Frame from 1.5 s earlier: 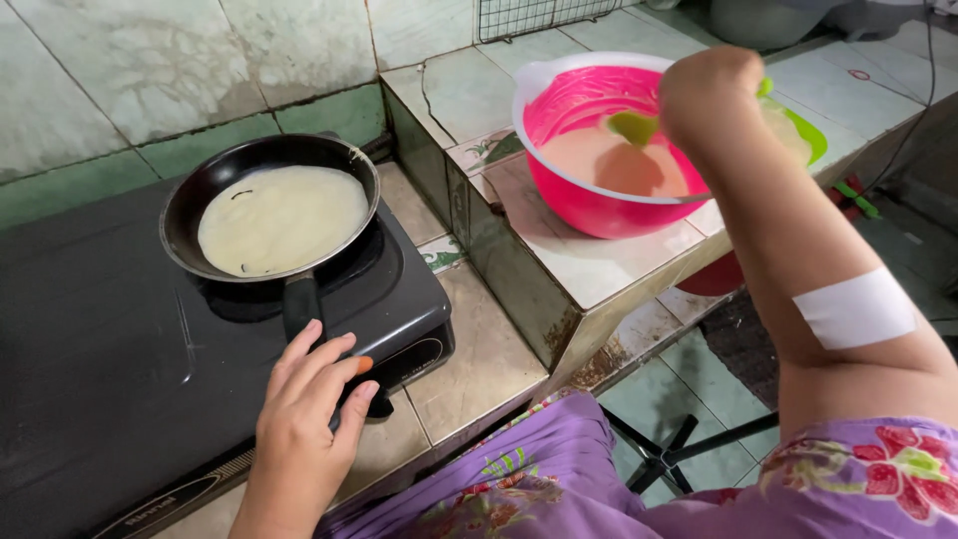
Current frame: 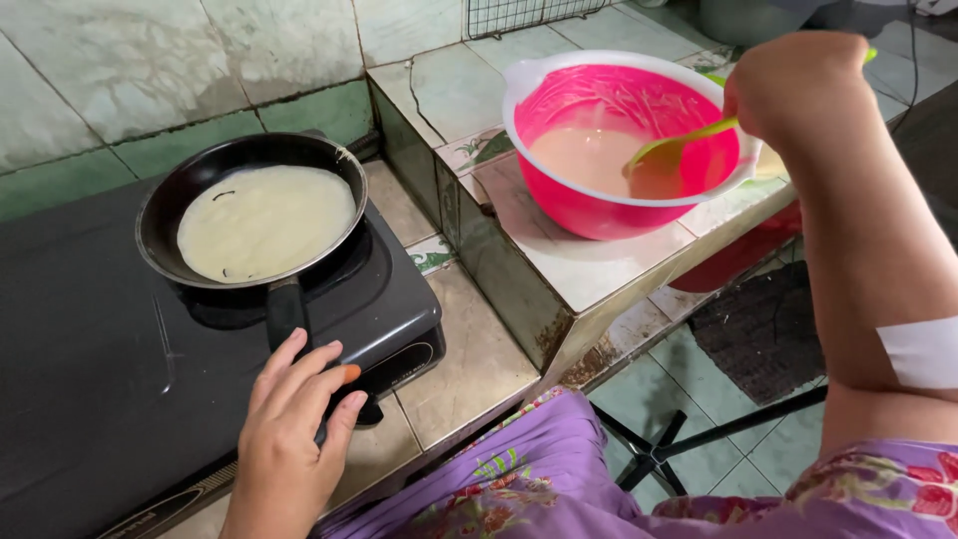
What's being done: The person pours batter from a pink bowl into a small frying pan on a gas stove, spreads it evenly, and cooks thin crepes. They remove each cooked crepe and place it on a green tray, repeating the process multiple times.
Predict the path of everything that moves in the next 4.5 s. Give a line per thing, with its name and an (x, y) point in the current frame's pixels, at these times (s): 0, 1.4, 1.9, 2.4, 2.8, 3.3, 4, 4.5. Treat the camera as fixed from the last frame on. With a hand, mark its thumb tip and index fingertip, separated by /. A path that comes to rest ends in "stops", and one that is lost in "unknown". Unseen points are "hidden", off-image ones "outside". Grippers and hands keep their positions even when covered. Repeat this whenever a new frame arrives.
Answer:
green plastic ladle: (704, 132) (730, 94) (597, 132) (696, 176) (631, 127) (686, 31) (684, 175) (645, 169)
right hand: (756, 99)/(741, 97) (786, 81)/(763, 80) (632, 112)/(611, 122) (735, 153)/(734, 153) (656, 130)/(656, 121) (739, 72)/(745, 46) (740, 203)/(709, 176) (635, 178)/(637, 176)

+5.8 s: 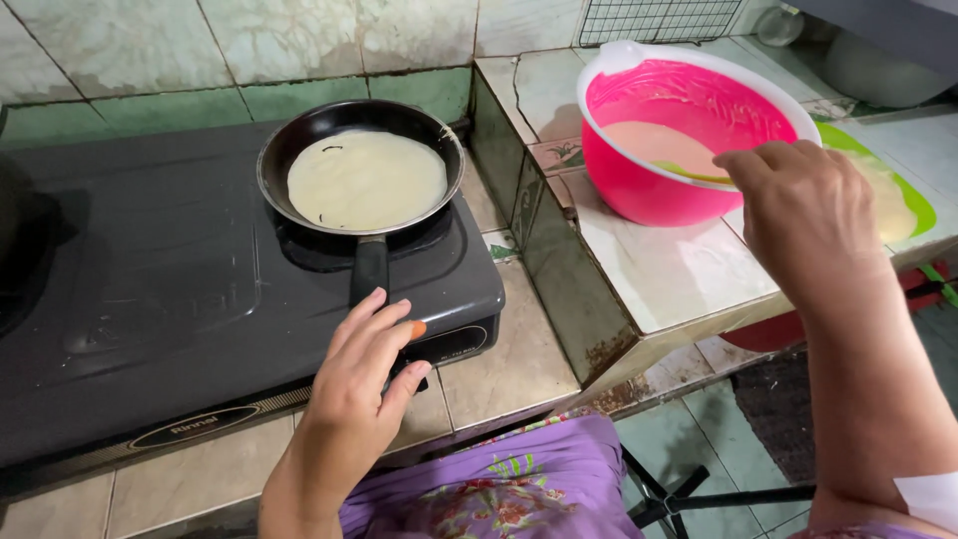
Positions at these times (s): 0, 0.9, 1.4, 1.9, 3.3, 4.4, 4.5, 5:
small black frying pan: (361, 169) (361, 169) (355, 163) (661, 42) outside (352, 164) (350, 164) (358, 169)
thin cooked crepe: (367, 180) (367, 180) (359, 174) (644, 41) (852, 203) stops
left hand: (425, 366)/(416, 331) (250, 279)/(203, 246) (259, 285)/(209, 251) (248, 302)/(219, 278) (223, 297)/(197, 278) (401, 349)/(404, 293) (398, 344)/(409, 293) (385, 318)/(429, 290)
right hand: (754, 179)/(727, 166) (427, 293)/(371, 316) (372, 277)/(354, 275) (729, 217)/(674, 189) outside (409, 271)/(408, 285) (405, 269)/(406, 287) (683, 132)/(704, 123)

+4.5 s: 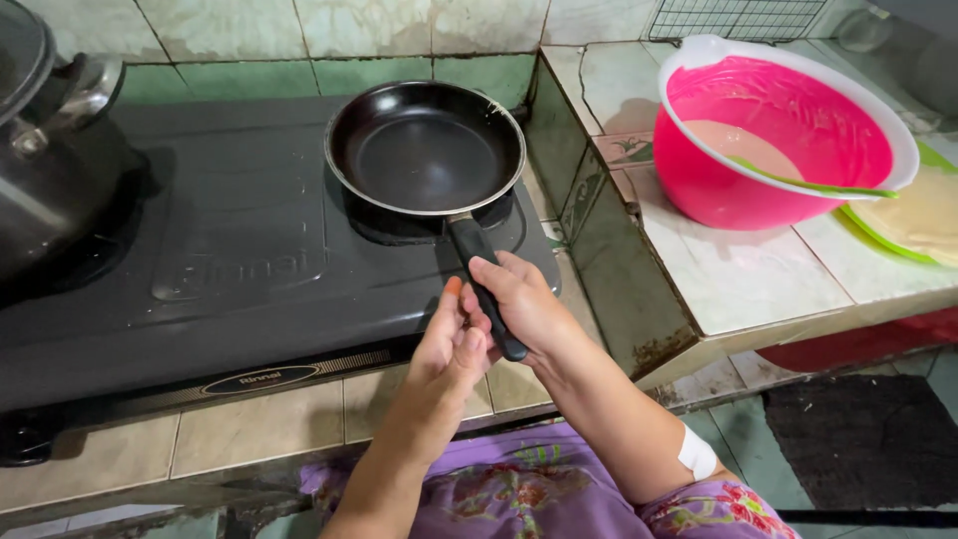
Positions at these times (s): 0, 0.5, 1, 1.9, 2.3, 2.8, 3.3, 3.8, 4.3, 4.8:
small black frying pan: (425, 150) (447, 154) (453, 160) (521, 104) (583, 164) (602, 189) (597, 203) (560, 192) (500, 170) (486, 133)
green plastic ladle: (808, 186) (808, 186) (794, 176) (763, 178) (807, 154) (825, 154) (670, 167) (624, 157) (557, 104) (575, 69)
left hand: (476, 332)/(479, 282) (463, 305)/(499, 281) (478, 276)/(511, 274) (510, 299)/(533, 294) (543, 324)/(566, 328) (560, 339)/(585, 343) (556, 350)/(583, 354) (536, 364)/(563, 359) (516, 306)/(540, 308) (460, 265)/(504, 261)
right hand: (476, 258)/(475, 275) (779, 138)/(803, 130) (843, 177)/(842, 168) (783, 197)/(780, 173) (844, 170)/(855, 150) (868, 174)/(875, 152) (726, 179)/(725, 155) (676, 187)/(669, 163) (601, 133)/(596, 111) (634, 102)/(621, 92)

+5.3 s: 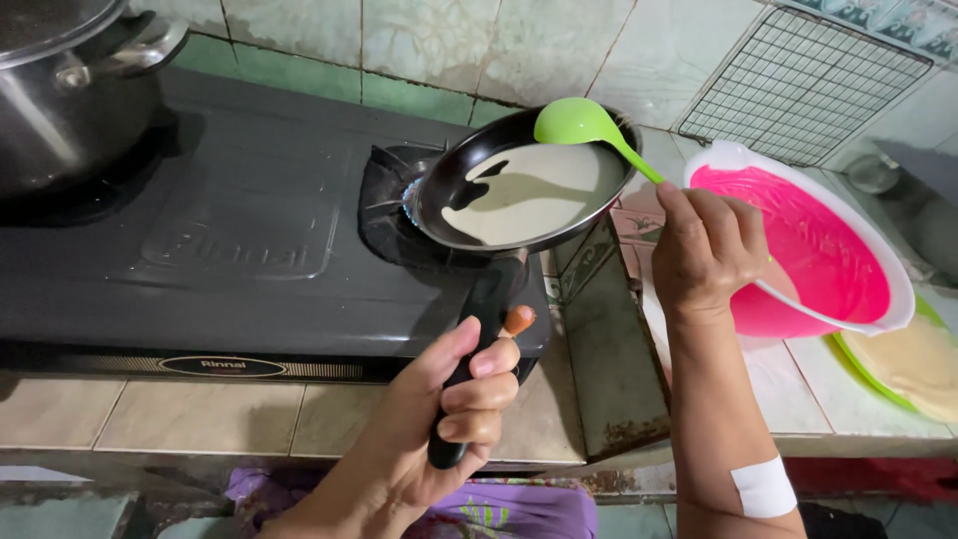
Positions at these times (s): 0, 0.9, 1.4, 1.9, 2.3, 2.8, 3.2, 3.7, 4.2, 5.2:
small black frying pan: (521, 178) (546, 161) (544, 200) (541, 191) (545, 151) (560, 144) (566, 149) (530, 139) (480, 167) (458, 186)
green plastic ladle: (626, 150) (624, 161) (612, 177) (624, 171) (634, 159) (643, 154) (642, 156) (626, 163) (586, 177) (544, 198)
left hand: (468, 320)/(520, 323) (484, 274)/(531, 287) (482, 262)/(514, 300) (459, 328)/(484, 349) (488, 372)/(510, 354) (477, 363)/(513, 350) (480, 369)/(514, 357) (495, 370)/(505, 349) (468, 346)/(480, 337) (447, 306)/(477, 310)
right hand: (685, 199)/(663, 187) (689, 207)/(673, 189) (684, 232)/(684, 203) (696, 234)/(696, 206) (703, 221)/(697, 200) (708, 213)/(693, 194) (705, 212)/(693, 195) (704, 221)/(685, 201) (653, 226)/(644, 205) (587, 230)/(583, 210)

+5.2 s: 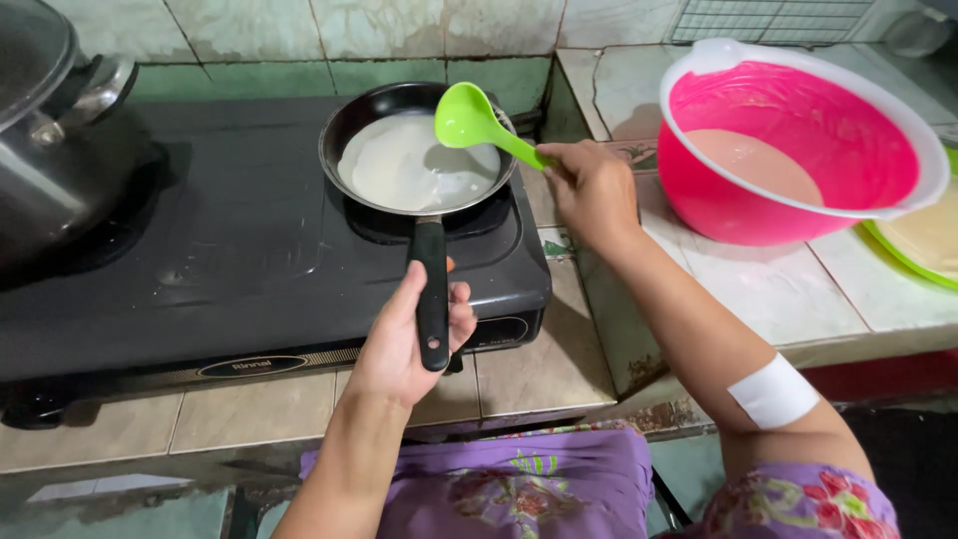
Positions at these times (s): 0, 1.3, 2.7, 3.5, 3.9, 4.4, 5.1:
green plastic ladle: (512, 144) hidden (799, 162) stops
left hand: (417, 267)/(451, 266) (588, 312)/(632, 296) (582, 376)/(634, 330) (627, 403)/(651, 363) (850, 310)/(865, 259) (869, 253)/(862, 204) (864, 235)/(853, 199)

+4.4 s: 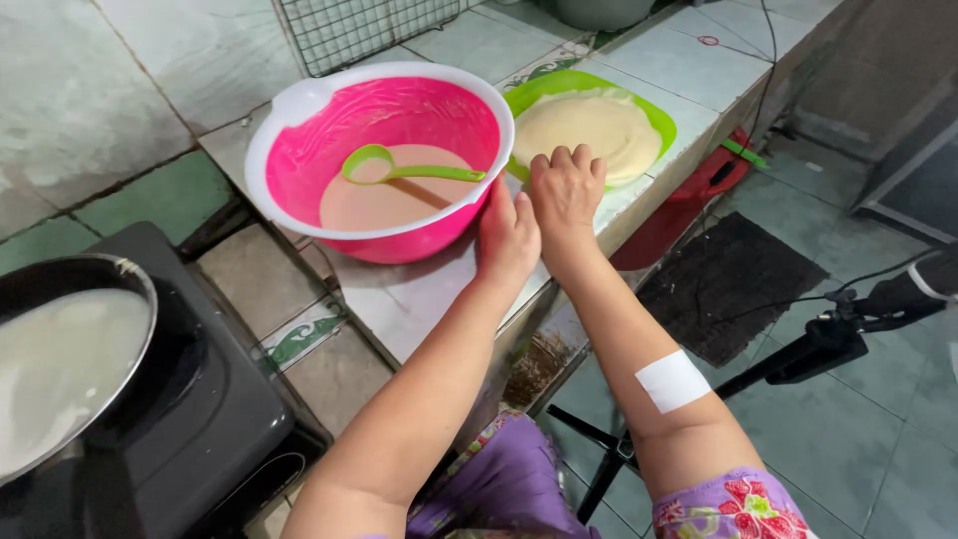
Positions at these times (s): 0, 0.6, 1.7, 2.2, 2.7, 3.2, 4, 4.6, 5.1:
left hand: (524, 195)/(497, 157) (509, 185)/(489, 157) (545, 201)/(539, 168) (541, 204)/(536, 171) (538, 213)/(545, 173) (547, 185)/(543, 152) (601, 162)/(607, 156) (538, 182)/(551, 142) (544, 199)/(541, 149)
right hand: (537, 178)/(543, 175) (518, 204)/(530, 203) (496, 467)/(491, 442) (680, 514)/(687, 520) (636, 182)/(637, 167) (522, 381)/(500, 372) (887, 413)/(921, 414) (612, 191)/(611, 175) (571, 183)/(572, 172)

